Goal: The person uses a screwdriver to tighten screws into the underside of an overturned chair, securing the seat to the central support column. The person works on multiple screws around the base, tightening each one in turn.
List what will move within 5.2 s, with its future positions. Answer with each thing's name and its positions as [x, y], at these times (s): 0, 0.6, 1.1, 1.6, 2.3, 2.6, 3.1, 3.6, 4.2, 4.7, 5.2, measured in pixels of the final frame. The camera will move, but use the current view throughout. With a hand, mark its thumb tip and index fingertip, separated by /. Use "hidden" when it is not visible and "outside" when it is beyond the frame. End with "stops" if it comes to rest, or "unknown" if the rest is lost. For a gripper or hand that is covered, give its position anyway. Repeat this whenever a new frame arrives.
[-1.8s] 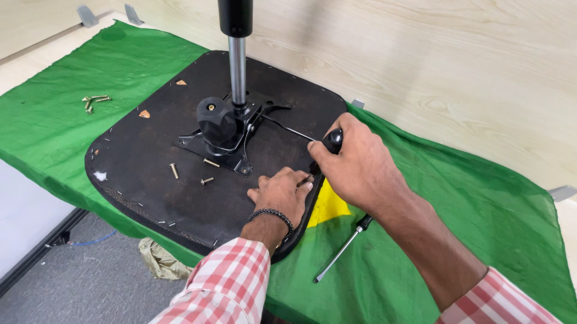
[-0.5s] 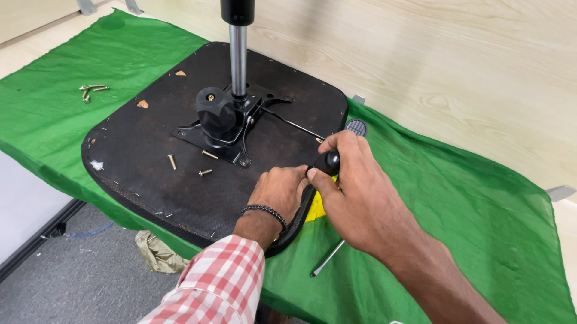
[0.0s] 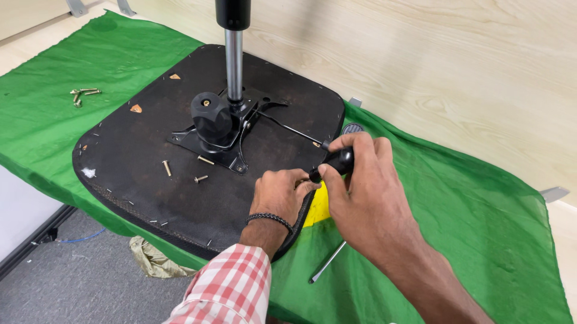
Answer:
black-handled Phillips screwdriver: [330, 167] [328, 168] [331, 162] [333, 162] [335, 163] [341, 168] [343, 162] [345, 168] [343, 164] [350, 160] [339, 161]
left hand: [314, 183]/[308, 178] [320, 180]/[314, 175] [320, 178]/[314, 180] [320, 183]/[309, 183] [317, 182]/[311, 182] [315, 182]/[314, 178] [319, 181]/[322, 171] [319, 182]/[319, 175] [319, 186]/[314, 182] [322, 180]/[319, 173] [317, 179]/[317, 176]
right hand: [326, 171]/[340, 148] [336, 151]/[362, 151] [327, 161]/[341, 144] [334, 170]/[347, 148] [333, 167]/[348, 141] [329, 163]/[340, 135] [340, 165]/[356, 147] [343, 173]/[360, 168] [339, 166]/[355, 156] [339, 152]/[368, 151] [345, 167]/[342, 129]

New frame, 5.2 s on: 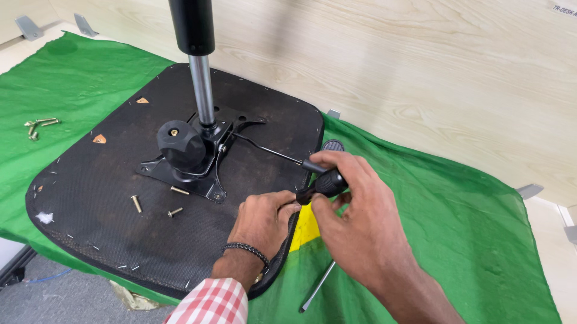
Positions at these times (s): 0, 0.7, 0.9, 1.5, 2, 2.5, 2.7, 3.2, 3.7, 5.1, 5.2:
left hand: [297, 202]/[296, 198] [300, 209]/[287, 204] [301, 209]/[288, 208] [299, 204]/[295, 197] [295, 201]/[293, 195] [297, 205]/[291, 202] [303, 204]/[293, 203] [298, 205]/[285, 207] [285, 214]/[288, 204] [282, 215]/[279, 208] [282, 215]/[279, 208]
right hand: [322, 195]/[316, 155] [311, 197]/[332, 170] [311, 194]/[334, 192] [315, 182]/[341, 169] [309, 185]/[325, 151] [315, 189]/[325, 160] [321, 166]/[356, 136] [324, 178]/[334, 155] [318, 184]/[341, 161] [315, 186]/[331, 186] [318, 184]/[335, 175]

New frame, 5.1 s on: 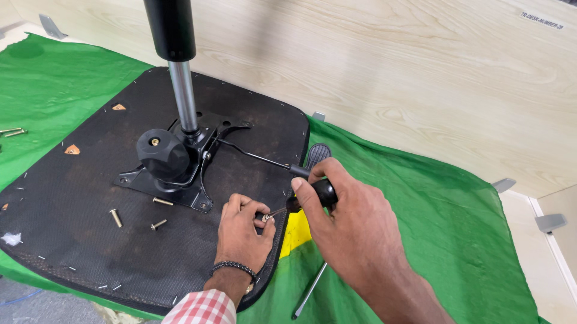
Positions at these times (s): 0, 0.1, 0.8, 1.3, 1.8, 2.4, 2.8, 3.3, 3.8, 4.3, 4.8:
black-handled Phillips screwdriver: [297, 202] [296, 203] [298, 203] [306, 195] [305, 199] [307, 195] [306, 193] [307, 186] [299, 177] [300, 177] [306, 179]
left hand: [269, 223]/[267, 216] [269, 223]/[266, 215] [272, 223]/[272, 214] [270, 223]/[272, 213] [271, 223]/[271, 212] [275, 220]/[274, 210] [277, 214]/[276, 209] [279, 213]/[274, 207] [282, 209]/[276, 202] [284, 211]/[277, 207] [278, 212]/[274, 206]
right hand: [302, 194]/[318, 193] [305, 192]/[322, 182] [302, 190]/[331, 184] [310, 204]/[324, 179] [305, 194]/[319, 177] [312, 205]/[333, 180] [297, 202]/[314, 164] [286, 197]/[302, 183] [290, 194]/[293, 172] [290, 192]/[287, 175] [288, 191]/[290, 180]

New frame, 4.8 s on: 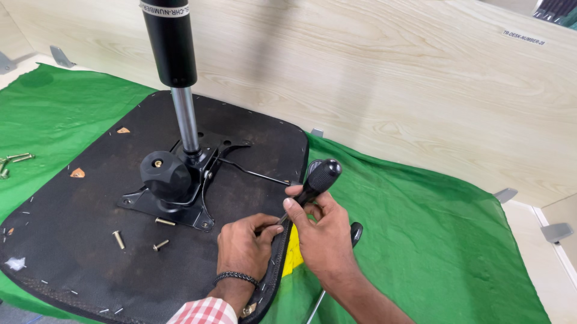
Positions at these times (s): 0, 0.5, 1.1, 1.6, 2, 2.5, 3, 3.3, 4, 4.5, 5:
black-handled Phillips screwdriver: [305, 193] [294, 185] [293, 192] [285, 186] [274, 190] [277, 188] [281, 188] [288, 185] [302, 202] [297, 192] [284, 184]
right hand: [288, 206]/[289, 195] [292, 201]/[284, 184] [275, 203]/[282, 186] [280, 201]/[274, 186] [262, 210]/[267, 189] [273, 202]/[270, 187] [274, 200]/[283, 185] [286, 194]/[279, 181] [278, 202]/[293, 194] [280, 199]/[297, 186] [274, 201]/[277, 181]

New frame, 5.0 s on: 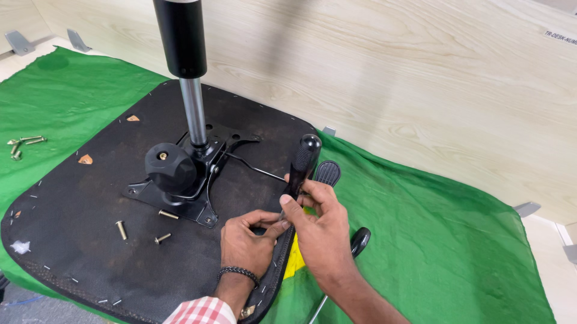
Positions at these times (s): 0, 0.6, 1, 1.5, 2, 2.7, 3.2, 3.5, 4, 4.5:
black-handled Phillips screwdriver: [295, 184] [303, 182] [300, 186] [301, 181] [299, 181] [294, 184] [300, 183] [296, 182] [301, 187] [315, 187]
left hand: [286, 223]/[280, 217] [289, 224]/[285, 212] [287, 228]/[280, 222] [287, 224]/[283, 218] [290, 227]/[281, 218] [289, 226]/[280, 221] [291, 229]/[282, 220] [289, 227]/[283, 222] [294, 239]/[286, 228] [285, 244]/[284, 227]
right hand: [284, 200]/[288, 180] [300, 195]/[294, 180] [287, 198]/[288, 184] [298, 195]/[293, 179] [298, 192]/[291, 181] [289, 196]/[290, 179] [296, 196]/[290, 174] [288, 197]/[296, 184] [297, 203]/[290, 189] [311, 196]/[303, 185]

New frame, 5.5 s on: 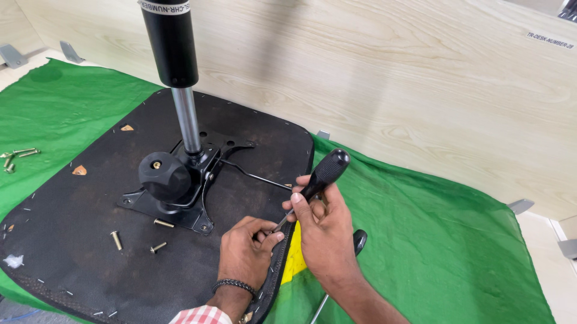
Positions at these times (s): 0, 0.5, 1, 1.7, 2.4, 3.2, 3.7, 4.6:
black-handled Phillips screwdriver: [309, 190] [308, 189] [312, 188] [304, 198] [327, 211] [299, 240] [284, 234] [310, 258]
brass-colored screw: [270, 238] [270, 235] [269, 236] [264, 236] [252, 235] [162, 248] [155, 239] [143, 223]
left hand: [281, 236]/[275, 228] [279, 238]/[275, 223] [280, 239]/[276, 227] [278, 237]/[276, 231] [258, 232]/[262, 221] [169, 247]/[163, 229] [150, 235]/[156, 226] [246, 301]/[245, 283]
right hand: [296, 197]/[299, 181] [297, 196]/[308, 183] [300, 197]/[315, 178] [297, 205]/[296, 183] [329, 201]/[328, 207] [299, 235]/[299, 239] [279, 234]/[282, 227] [306, 262]/[312, 241]

